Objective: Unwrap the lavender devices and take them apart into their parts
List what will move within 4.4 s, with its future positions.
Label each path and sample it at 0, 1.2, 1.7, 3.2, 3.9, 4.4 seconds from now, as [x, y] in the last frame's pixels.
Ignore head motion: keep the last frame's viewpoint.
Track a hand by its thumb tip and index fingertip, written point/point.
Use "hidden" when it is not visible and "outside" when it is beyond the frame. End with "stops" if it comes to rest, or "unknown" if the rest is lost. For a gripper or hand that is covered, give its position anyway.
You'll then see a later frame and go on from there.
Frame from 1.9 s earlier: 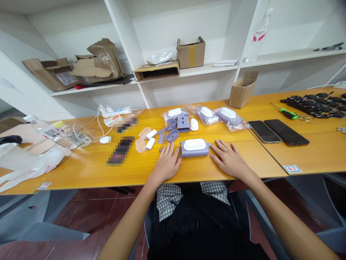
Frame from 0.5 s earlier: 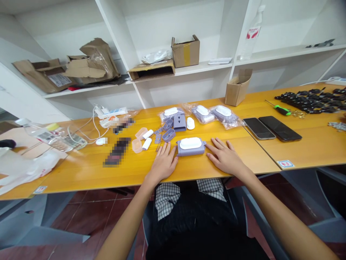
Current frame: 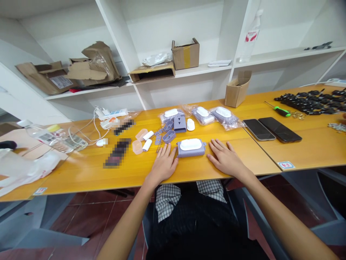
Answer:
right hand: [208, 154]/[208, 144] [208, 154]/[208, 143] [208, 154]/[207, 144] [207, 155]/[208, 143] [201, 156]/[203, 138] [193, 159]/[190, 139]

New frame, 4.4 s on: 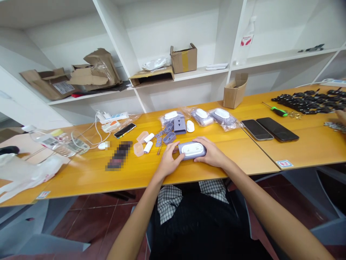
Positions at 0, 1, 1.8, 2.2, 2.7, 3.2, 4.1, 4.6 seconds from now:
left hand: [183, 153]/[181, 142] [192, 163]/[187, 147] [183, 152]/[182, 147] [180, 152]/[180, 144] [193, 167]/[185, 142] [192, 171]/[188, 143] stops
right hand: [194, 160]/[191, 141] [199, 152]/[194, 136] [201, 153]/[195, 140] [200, 153]/[203, 157] [197, 164]/[195, 158] [197, 172]/[189, 143] stops

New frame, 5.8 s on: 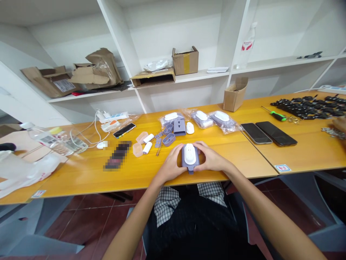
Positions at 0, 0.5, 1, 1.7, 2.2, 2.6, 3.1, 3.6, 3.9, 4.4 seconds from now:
left hand: [188, 167]/[186, 144] [190, 175]/[189, 148] [188, 171]/[189, 148] [182, 153]/[180, 149] [187, 156]/[183, 148] [191, 163]/[188, 149] [192, 167]/[188, 146] stops
right hand: [194, 171]/[188, 144] [197, 174]/[188, 147] [195, 173]/[188, 146] [196, 150]/[206, 160] [198, 160]/[191, 149] [198, 163]/[190, 146] [195, 168]/[188, 144] [195, 168]/[189, 140] stops

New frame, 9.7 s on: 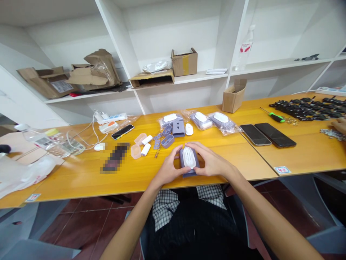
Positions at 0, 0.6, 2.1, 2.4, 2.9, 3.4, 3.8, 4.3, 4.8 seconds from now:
lavender device with white oval top: [189, 160] [189, 161] [195, 156] [193, 160] [192, 164] stops
left hand: [191, 169]/[184, 146] [188, 166]/[186, 148] [186, 168]/[185, 150] [193, 178]/[187, 147] [193, 181]/[188, 149] [189, 178]/[188, 152] [187, 180]/[187, 154] [187, 180]/[186, 155] [188, 178]/[184, 152]
right hand: [195, 170]/[184, 145] [196, 169]/[185, 144] [198, 167]/[195, 149] [202, 179]/[193, 146] [198, 179]/[187, 147] [197, 177]/[186, 151] stops

